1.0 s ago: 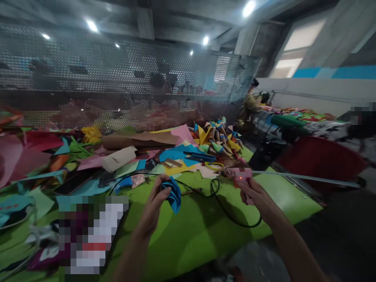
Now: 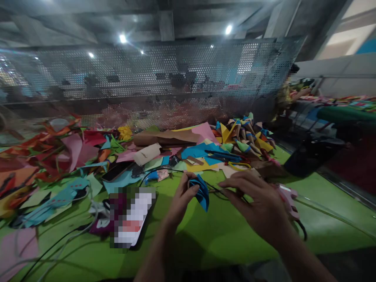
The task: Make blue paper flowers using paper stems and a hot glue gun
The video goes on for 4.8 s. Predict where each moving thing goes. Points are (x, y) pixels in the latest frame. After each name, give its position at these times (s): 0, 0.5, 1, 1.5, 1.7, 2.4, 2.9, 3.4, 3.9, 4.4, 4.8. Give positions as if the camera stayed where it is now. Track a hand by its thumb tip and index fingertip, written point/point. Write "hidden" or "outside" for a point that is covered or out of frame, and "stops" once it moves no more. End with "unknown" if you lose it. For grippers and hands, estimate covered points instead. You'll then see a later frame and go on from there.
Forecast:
blue folded paper flower: (201, 191) (201, 192) (202, 192) (202, 193) (204, 194) (205, 195) (206, 192) (205, 193) (204, 192) (204, 189) (196, 181)
left hand: (198, 185)/(197, 180) (199, 186)/(197, 179) (198, 184)/(196, 178) (198, 184)/(197, 179) (200, 185)/(200, 180) (201, 187)/(202, 185) (202, 188)/(202, 181) (202, 187)/(202, 180) (201, 187)/(200, 178) (199, 185)/(198, 177) (198, 186)/(191, 173)
right hand: (227, 186)/(222, 185) (204, 183)/(201, 183) (203, 180)/(202, 183) (204, 180)/(202, 182) (204, 181)/(202, 182) (203, 181)/(203, 183) (201, 179)/(200, 180) (198, 180)/(197, 181) (198, 178)/(197, 181) (196, 176)/(194, 178) (200, 174)/(196, 175)

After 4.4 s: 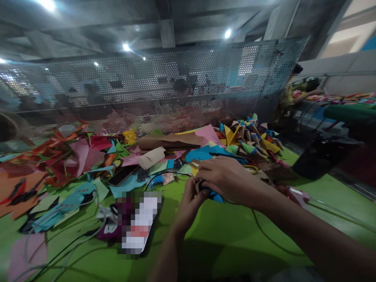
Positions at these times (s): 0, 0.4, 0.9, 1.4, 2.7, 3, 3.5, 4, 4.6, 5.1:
blue folded paper flower: (211, 193) (204, 184) (203, 183) (204, 185) (204, 184) (206, 188) (207, 187) stops
left hand: (207, 189)/(205, 180) (206, 189)/(198, 177) (210, 190)/(200, 176) (208, 190)/(198, 179) (195, 191)/(199, 179) (198, 189)/(202, 180) (207, 193)/(204, 180) (210, 192)/(205, 180) stops
right hand: (204, 180)/(201, 181) (208, 177)/(203, 179) (210, 175)/(202, 174) (207, 177)/(202, 176) (208, 178)/(203, 178) (207, 180)/(204, 180) (208, 176)/(206, 177) (211, 177)/(205, 180) stops

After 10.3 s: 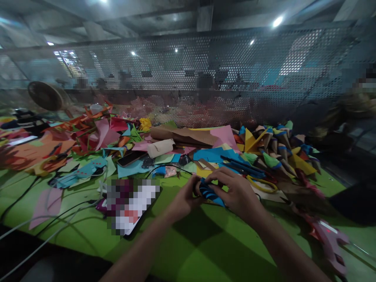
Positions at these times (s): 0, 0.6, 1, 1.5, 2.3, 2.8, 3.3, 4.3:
left hand: (209, 199)/(204, 185) (206, 198)/(204, 184) (206, 198)/(204, 183) (209, 199)/(205, 184) (198, 179)/(199, 175) (200, 182)/(201, 181) (201, 184)/(201, 183) (203, 188)/(203, 188)

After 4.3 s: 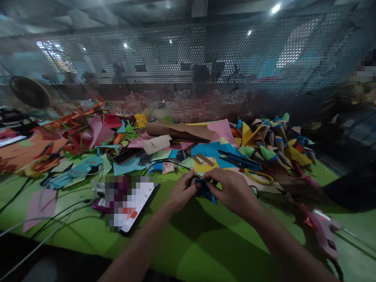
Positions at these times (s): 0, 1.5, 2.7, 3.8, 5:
left hand: (201, 183)/(201, 183) (198, 179)/(199, 179) (196, 174)/(198, 181) (196, 173)/(199, 173) (198, 179)/(201, 177)

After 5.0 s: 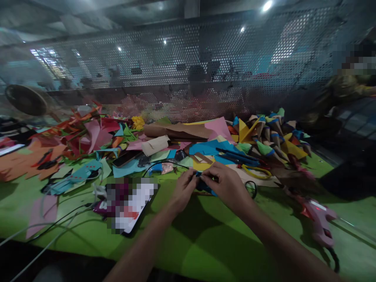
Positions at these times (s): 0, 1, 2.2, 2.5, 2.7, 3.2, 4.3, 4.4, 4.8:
left hand: (197, 177)/(200, 175) (197, 176)/(199, 174) (201, 184)/(203, 179) (201, 184)/(205, 177) (202, 186)/(205, 179) (198, 184)/(199, 170) (200, 182)/(197, 169) (201, 186)/(198, 169) (197, 195)/(198, 171)

